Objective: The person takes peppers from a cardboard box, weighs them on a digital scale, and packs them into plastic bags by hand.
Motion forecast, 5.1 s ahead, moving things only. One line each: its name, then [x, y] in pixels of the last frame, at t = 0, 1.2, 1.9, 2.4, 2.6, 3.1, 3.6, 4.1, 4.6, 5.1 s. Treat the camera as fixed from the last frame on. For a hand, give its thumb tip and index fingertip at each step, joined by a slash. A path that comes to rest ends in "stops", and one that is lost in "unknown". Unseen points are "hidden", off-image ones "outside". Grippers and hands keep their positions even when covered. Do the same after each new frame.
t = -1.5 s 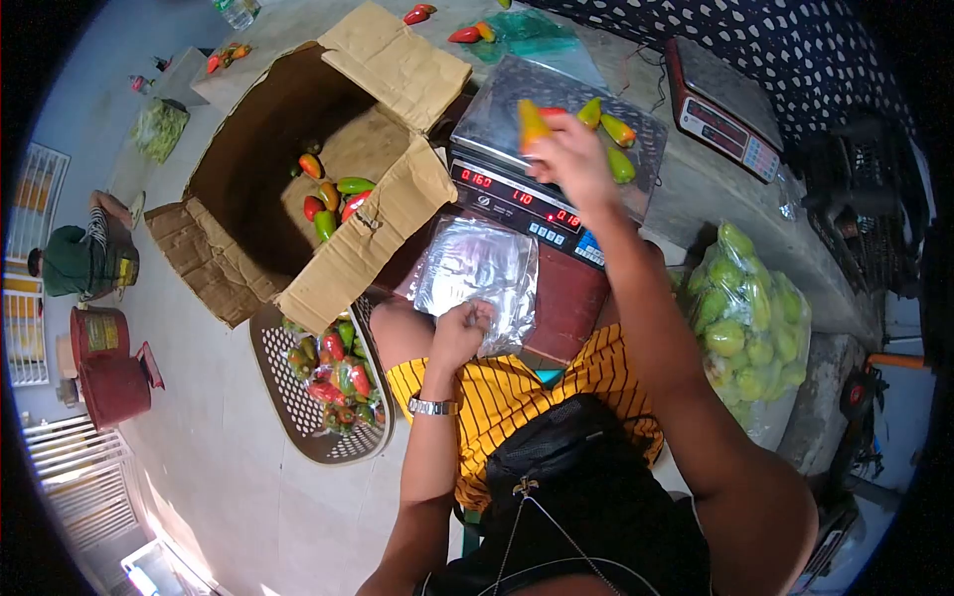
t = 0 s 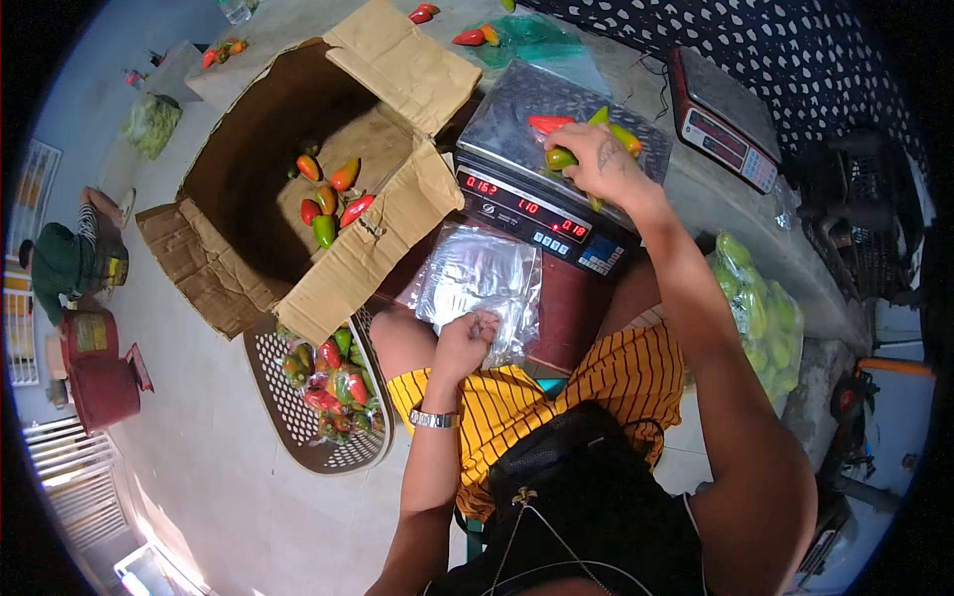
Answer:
yellow-orange pepper: [346, 174] [346, 174] [346, 174] [346, 174] [346, 174] [346, 174] hidden hidden hidden [302, 197]
bright green pepper: [625, 175] [625, 175] [625, 175] [626, 174] [592, 124] [521, 139] [332, 173] [388, 165] stops
right hand: [566, 170]/[551, 143] [635, 133]/[646, 130] [619, 127]/[636, 126] [625, 184]/[646, 185] [599, 140]/[602, 139] [532, 148]/[539, 133] [345, 185]/[341, 154] [338, 195]/[328, 182] [283, 218]/[310, 200] [298, 215]/[317, 189]

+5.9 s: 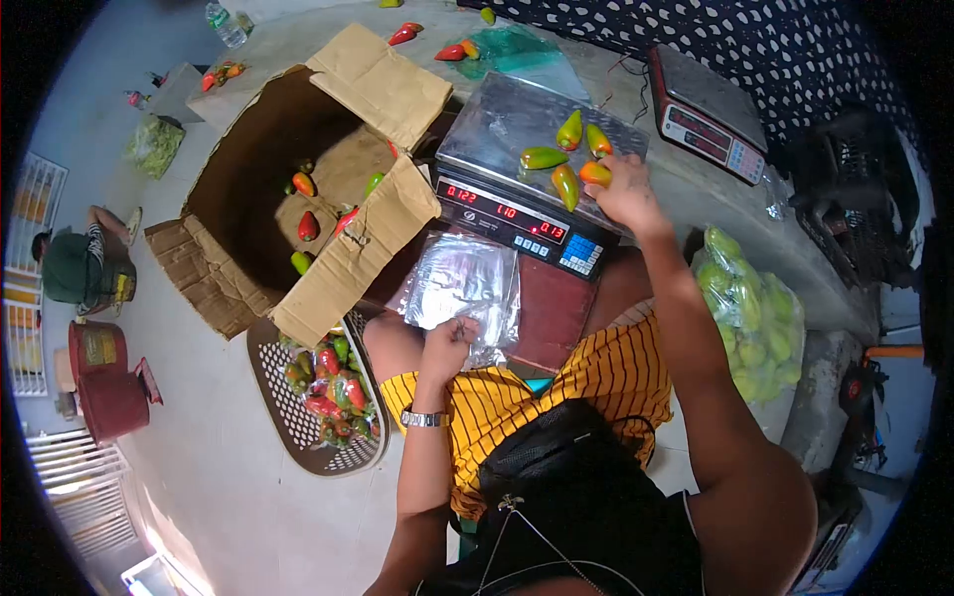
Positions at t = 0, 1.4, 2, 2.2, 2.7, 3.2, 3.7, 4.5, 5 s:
yellow-orange pepper: [595, 174] [594, 193] [594, 193] [593, 195] [547, 287] hidden hidden hidden hidden
green pepper: [543, 156] [543, 156] [543, 156] [543, 156] [543, 156] [543, 156] [538, 152] [527, 284] hidden
green pepper with orange base: [598, 142] [598, 142] [598, 142] [598, 142] [598, 142] [598, 142] [582, 194] [544, 304] hidden
long green-orange pepper: [565, 186] [565, 186] [565, 186] [575, 185] [559, 262] hidden hidden hidden hidden
olive-orange pepper: hidden [618, 175] [618, 175] [612, 175] [586, 302] hidden hidden hidden hidden
clear plastic bag: [464, 289] [464, 289] [470, 297] [478, 295] [498, 286] [536, 292] [525, 291] [509, 282] [500, 268]
left hand: [470, 333]/[476, 327] [468, 334]/[475, 326] [470, 319]/[467, 311] [463, 309]/[461, 290] [501, 286]/[492, 254] [528, 301]/[521, 263] [514, 298]/[514, 258] [507, 310]/[503, 248] [470, 255]/[450, 252]
right hand: [587, 192]/[601, 163] [617, 206]/[646, 157] [557, 191]/[592, 165] [564, 190]/[588, 175] [572, 248]/[544, 249] [540, 294]/[538, 268] [533, 161]/[549, 131] [533, 270]/[517, 266] [558, 258]/[559, 244]

